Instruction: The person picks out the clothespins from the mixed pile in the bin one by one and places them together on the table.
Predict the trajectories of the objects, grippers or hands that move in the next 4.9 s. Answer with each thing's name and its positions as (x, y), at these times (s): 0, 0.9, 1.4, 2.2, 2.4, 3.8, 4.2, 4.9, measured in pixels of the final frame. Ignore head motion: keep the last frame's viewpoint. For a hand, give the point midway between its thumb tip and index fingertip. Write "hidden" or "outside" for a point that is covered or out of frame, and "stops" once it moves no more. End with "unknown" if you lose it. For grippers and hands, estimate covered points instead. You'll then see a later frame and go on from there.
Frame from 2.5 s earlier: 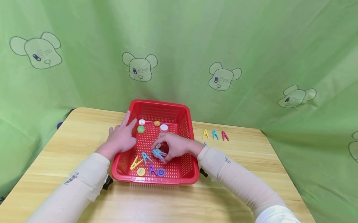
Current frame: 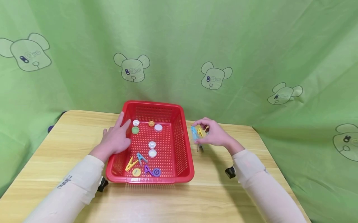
light blue clothespin: (195, 133) (209, 139) (211, 143) (212, 145) stops
right hand: (202, 134) (215, 140) (218, 143) (219, 146) (218, 146) (206, 132) (194, 128) (175, 125)

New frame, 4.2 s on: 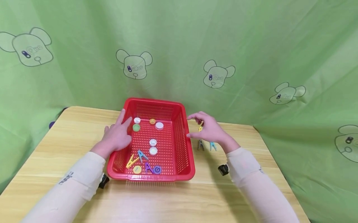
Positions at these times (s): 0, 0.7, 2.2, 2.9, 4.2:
right hand: (196, 127) (176, 123) (149, 139) (149, 150) (151, 154)

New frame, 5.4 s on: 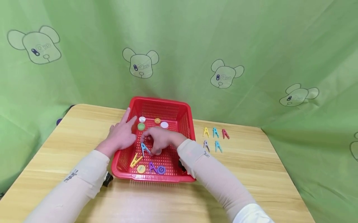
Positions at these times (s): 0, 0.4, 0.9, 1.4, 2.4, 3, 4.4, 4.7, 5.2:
light blue clothespin: (145, 149) (146, 145) (150, 137) (156, 131) (180, 128) (192, 128) (221, 140) (225, 141) (228, 144)
right hand: (155, 148) (157, 144) (160, 137) (167, 131) (190, 128) (203, 129) (230, 140) (234, 143) (238, 145)

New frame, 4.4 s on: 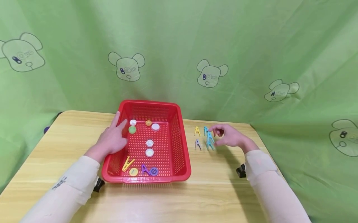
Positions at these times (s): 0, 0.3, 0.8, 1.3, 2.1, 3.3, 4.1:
light blue clothespin: (210, 138) (215, 139) (218, 141) (220, 143) stops
right hand: (220, 138) (224, 140) (227, 142) (229, 143) (229, 145) (219, 132) (185, 120)

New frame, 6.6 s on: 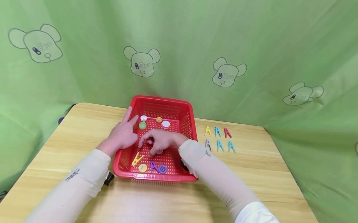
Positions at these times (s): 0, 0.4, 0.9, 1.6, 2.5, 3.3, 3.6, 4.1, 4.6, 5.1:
yellow clothespin: (137, 160) (137, 160) (138, 160) (142, 151) (144, 150) (145, 147) (146, 144) (153, 137) (159, 132) (172, 130)
right hand: (153, 151) (151, 153) (150, 155) (159, 151) (152, 151) (153, 148) (154, 145) (161, 138) (167, 134) (180, 132)

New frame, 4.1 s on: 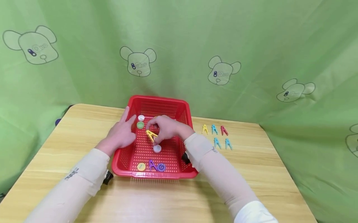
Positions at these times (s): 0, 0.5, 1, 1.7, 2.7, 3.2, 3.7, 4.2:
yellow clothespin: (151, 136) (157, 131) (170, 128) (191, 132) (207, 148) (209, 156) (209, 159) (208, 160)
right hand: (159, 137) (164, 133) (177, 130) (198, 134) (214, 150) (216, 158) (215, 160) (214, 162)

